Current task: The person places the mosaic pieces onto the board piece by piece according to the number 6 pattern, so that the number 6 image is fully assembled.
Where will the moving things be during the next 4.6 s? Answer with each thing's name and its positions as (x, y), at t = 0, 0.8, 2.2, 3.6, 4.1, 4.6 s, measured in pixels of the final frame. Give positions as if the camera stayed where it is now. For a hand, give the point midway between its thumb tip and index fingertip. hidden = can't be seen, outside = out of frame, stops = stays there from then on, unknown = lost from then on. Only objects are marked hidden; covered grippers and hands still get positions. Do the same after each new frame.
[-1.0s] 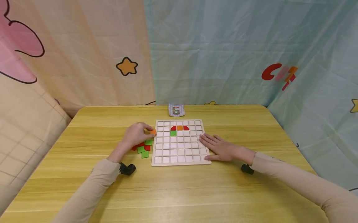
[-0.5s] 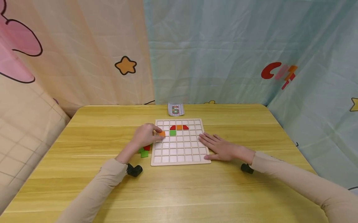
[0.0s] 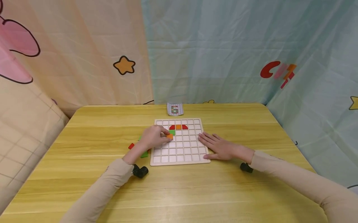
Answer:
left hand: (169, 138) (171, 139) (141, 137) (140, 137) (139, 137) (141, 135)

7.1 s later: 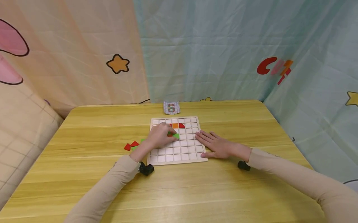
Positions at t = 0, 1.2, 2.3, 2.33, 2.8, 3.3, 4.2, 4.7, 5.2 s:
left hand: (175, 138) (169, 137) (137, 139) (136, 140) (126, 143) (125, 147) (124, 148) (122, 148) (124, 146)

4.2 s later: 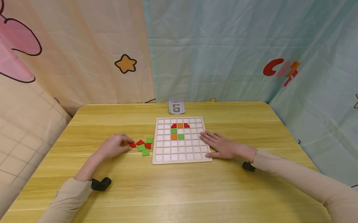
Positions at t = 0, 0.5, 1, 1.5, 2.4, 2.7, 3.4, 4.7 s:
red quarter-circle tile: (132, 145) (132, 145) (133, 142) (144, 138) (169, 134) (177, 134) (187, 135) (188, 137)
left hand: (130, 146) (129, 146) (130, 144) (141, 141) (167, 136) (175, 136) (185, 136) (186, 138)

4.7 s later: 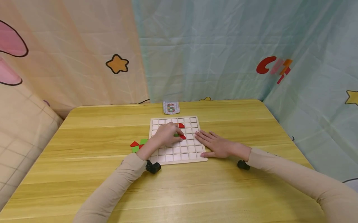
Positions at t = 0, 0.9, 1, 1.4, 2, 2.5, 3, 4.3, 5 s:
left hand: (181, 139) (181, 137) (181, 137) (181, 137) (171, 134) (153, 132) (144, 138) (140, 140) (140, 140)

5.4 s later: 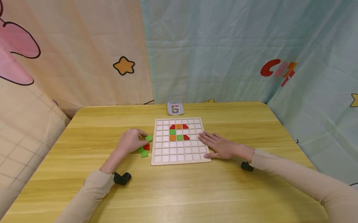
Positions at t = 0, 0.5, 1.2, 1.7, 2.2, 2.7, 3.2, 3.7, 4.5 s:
green square tile: (149, 138) (157, 136) (173, 139) (181, 142) (186, 143) stops
left hand: (146, 139) (154, 138) (170, 141) (179, 143) (184, 144) (186, 144) (186, 144) (186, 144) (173, 141)

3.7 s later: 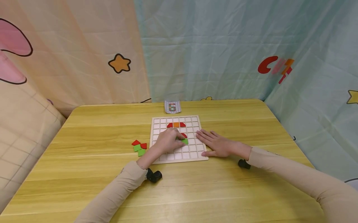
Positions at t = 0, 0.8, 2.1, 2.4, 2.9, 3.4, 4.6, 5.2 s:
left hand: (184, 143) (170, 140) (144, 143) stops

